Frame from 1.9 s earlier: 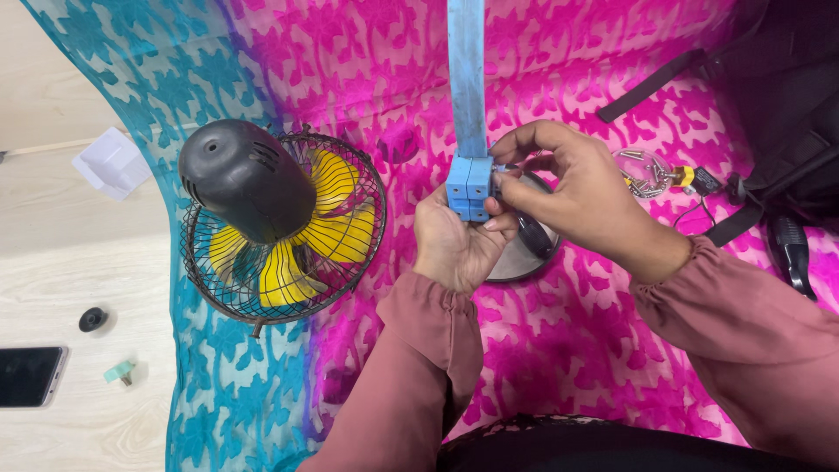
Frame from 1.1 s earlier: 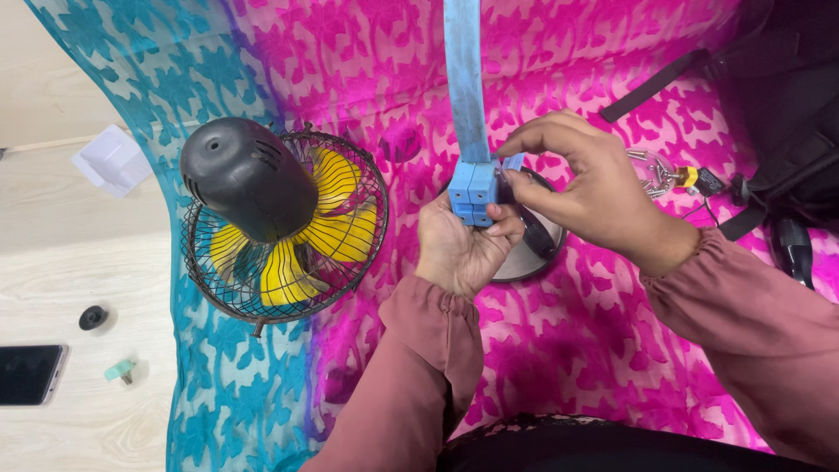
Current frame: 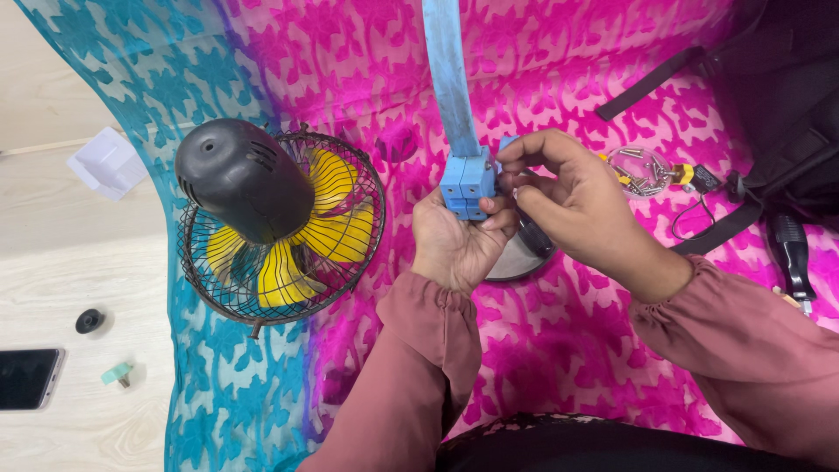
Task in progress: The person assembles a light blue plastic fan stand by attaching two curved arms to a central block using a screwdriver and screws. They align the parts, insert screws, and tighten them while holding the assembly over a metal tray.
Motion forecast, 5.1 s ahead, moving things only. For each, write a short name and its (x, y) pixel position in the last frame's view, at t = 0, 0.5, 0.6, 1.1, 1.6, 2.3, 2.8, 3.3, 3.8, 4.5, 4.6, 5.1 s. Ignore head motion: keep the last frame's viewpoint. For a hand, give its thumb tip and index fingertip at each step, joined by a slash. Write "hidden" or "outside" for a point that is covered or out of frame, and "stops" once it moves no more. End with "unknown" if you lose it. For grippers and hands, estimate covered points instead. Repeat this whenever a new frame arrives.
left hand: (459, 178)/(482, 168) (455, 172)/(482, 163) (451, 175)/(480, 165) (454, 179)/(477, 169) (455, 177)/(477, 169) (444, 170)/(472, 163) stops
right hand: (520, 190)/(502, 157) (533, 193)/(489, 180) (527, 198)/(491, 163) (507, 176)/(493, 155) (497, 168)/(492, 166) (499, 177)/(491, 162) (498, 173)/(485, 145) (493, 191)/(483, 169) (493, 186)/(486, 160) (496, 186)/(492, 144) (492, 185)/(484, 156) (489, 176)/(483, 161)

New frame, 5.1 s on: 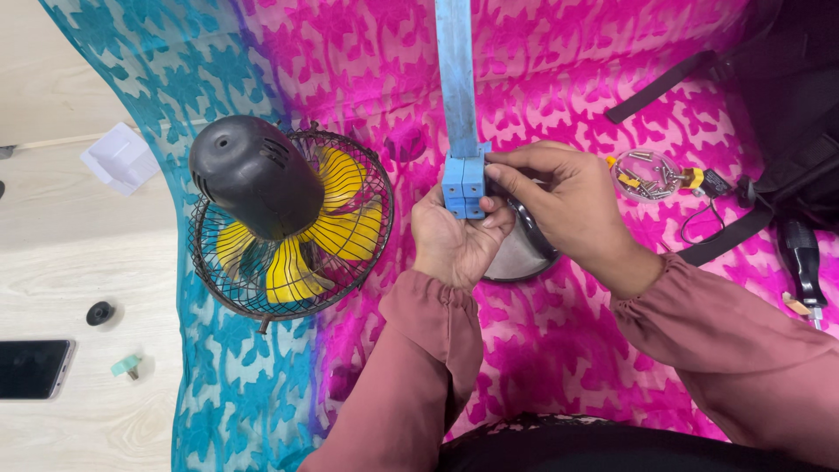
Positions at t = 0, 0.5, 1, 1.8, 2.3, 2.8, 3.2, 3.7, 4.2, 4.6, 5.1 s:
light blue plastic fan stand with two curved arms: (464, 178) (465, 189) (462, 192) (450, 198) (453, 205) (448, 205) (445, 214) (443, 214) (443, 214) (442, 215) (431, 195)
black-handled screwdriver: (528, 226) (528, 226) (528, 226) (528, 226) (528, 226) (528, 226) (528, 226) (528, 226) (528, 226) (523, 196) (544, 197)
small silver screw: hidden hidden hidden (504, 188) (556, 211) hidden hidden hidden hidden hidden hidden
left hand: (452, 176)/(476, 165) (457, 186)/(482, 176) (456, 192)/(476, 181) (441, 192)/(481, 181) (429, 192)/(448, 196) (435, 202)/(430, 201) (446, 211)/(417, 208) (442, 212)/(415, 210) (445, 212)/(419, 209) (442, 213)/(420, 211) (416, 185)/(412, 186)
right hand: (497, 175)/(491, 160) (499, 193)/(496, 171) (496, 185)/(488, 174) (513, 205)/(518, 196) (533, 209)/(537, 200) (539, 216)/(545, 204) (525, 208)/(527, 201) (529, 194)/(530, 190) (503, 236)/(508, 220) (523, 240)/(530, 203) (545, 227)/(545, 228)

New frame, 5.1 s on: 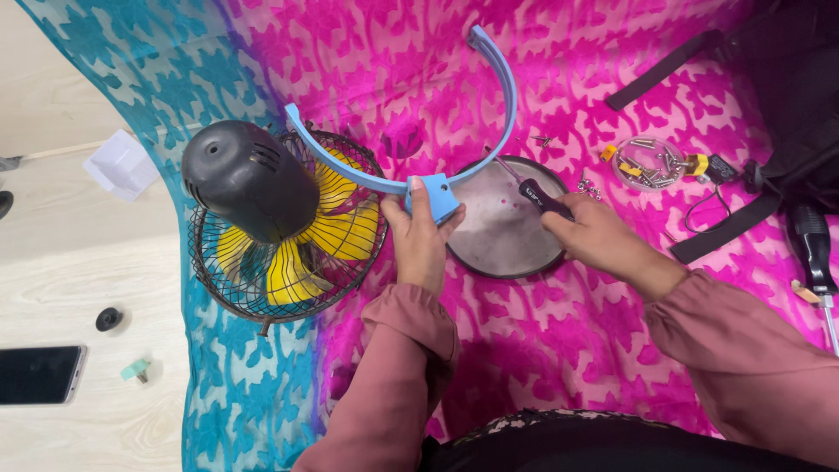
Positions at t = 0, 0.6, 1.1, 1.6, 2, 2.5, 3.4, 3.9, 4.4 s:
light blue plastic fan stand with two curved arms: (430, 193) (426, 169) (425, 172) (434, 200) (457, 211) (433, 198) stops
black-handled screwdriver: (535, 194) (599, 166) (571, 166) (546, 188) (533, 208) (535, 228) (530, 225) (520, 226) (509, 210)
left hand: (414, 184)/(412, 184) (400, 162)/(403, 156) (396, 165)/(414, 160) (420, 189)/(411, 188) (447, 198)/(428, 198) (420, 187)/(407, 179) (448, 209)/(408, 188) stops
right hand: (548, 221)/(549, 222) (627, 182)/(622, 201) (602, 187)/(604, 206) (548, 216)/(547, 222) (531, 233)/(536, 234) (553, 243)/(532, 220) (544, 240)/(530, 224) (532, 237)/(519, 226) (518, 229)/(521, 201)

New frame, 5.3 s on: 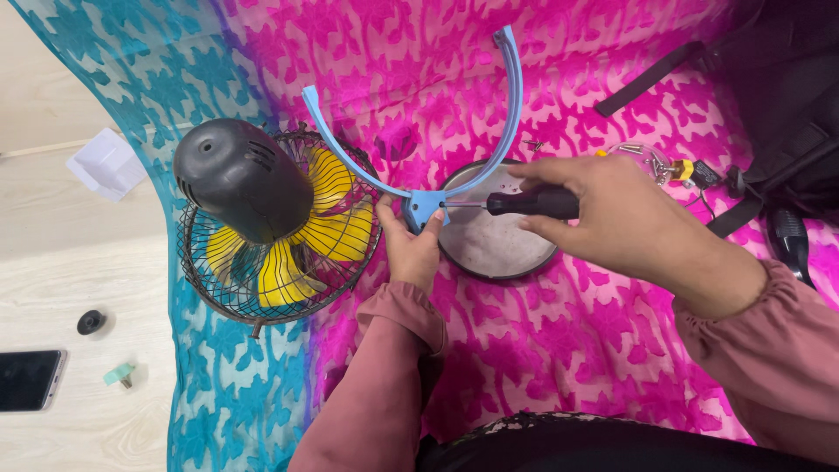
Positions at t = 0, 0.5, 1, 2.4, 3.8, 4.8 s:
black-handled screwdriver: (505, 203) (510, 212) (512, 200) (515, 204) (527, 223) (534, 231)
left hand: (440, 214)/(397, 190) (441, 215)/(397, 189) (441, 213)/(397, 192) (443, 214)/(415, 194) stops
right hand: (515, 222)/(509, 167) (540, 211)/(542, 212) (548, 174)/(547, 190) (548, 184)/(539, 202) (564, 189)/(544, 188) (558, 240)/(536, 240)

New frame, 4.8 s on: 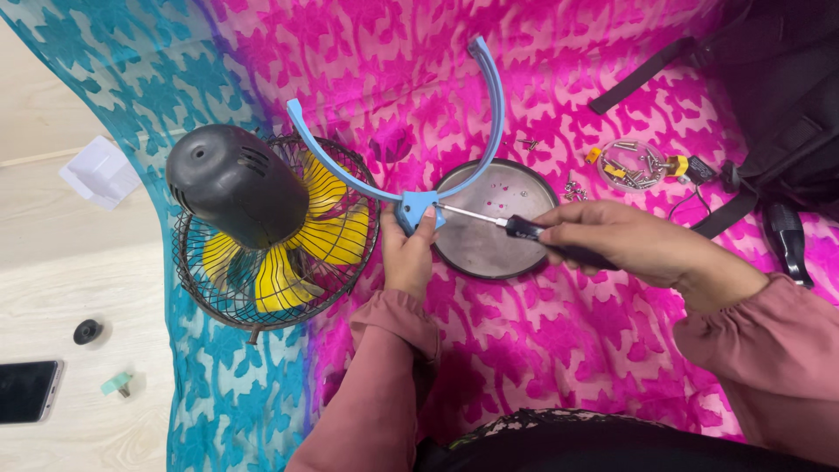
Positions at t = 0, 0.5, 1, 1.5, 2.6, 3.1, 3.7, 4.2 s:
light blue plastic fan stand with two curved arms: (418, 206) (443, 166) (462, 165) (468, 168) (467, 152) (490, 156) (480, 164) (478, 179)
black-handled screwdriver: (526, 228) (561, 180) (525, 223) hidden hidden hidden hidden hidden
left hand: (429, 210)/(407, 197) (417, 170)/(445, 155) (443, 166)/(474, 156) (453, 176)/(485, 156) (455, 156)/(466, 162) (479, 166)/(471, 145) (451, 158)/(498, 149) (446, 148)/(486, 151)
right hand: (549, 236)/(528, 237) (566, 203)/(577, 189) (526, 174)/(519, 164) (505, 170)/(495, 153) (531, 163)/(548, 128) (530, 168)/(529, 151) (511, 185)/(551, 148) (474, 224)/(528, 162)

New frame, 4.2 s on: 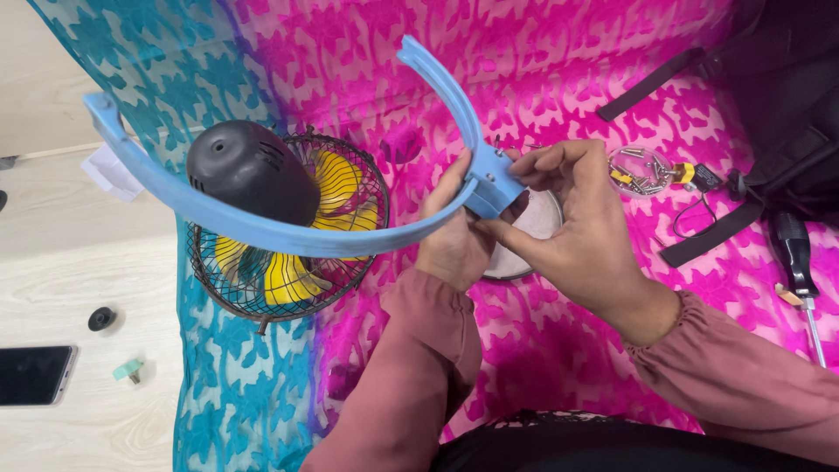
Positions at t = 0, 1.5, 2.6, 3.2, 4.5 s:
light blue plastic fan stand with two curved arms: (489, 181) (499, 170) (525, 150) (523, 155) (516, 160)
left hand: (458, 150)/(497, 155) (457, 146)/(510, 148) (495, 124)/(501, 134) (490, 124)/(505, 142) (487, 139)/(500, 148)
right hand: (484, 224)/(539, 165) (496, 206)/(519, 160) (553, 156)/(540, 161) (547, 157)/(539, 168) (537, 161)/(538, 169)

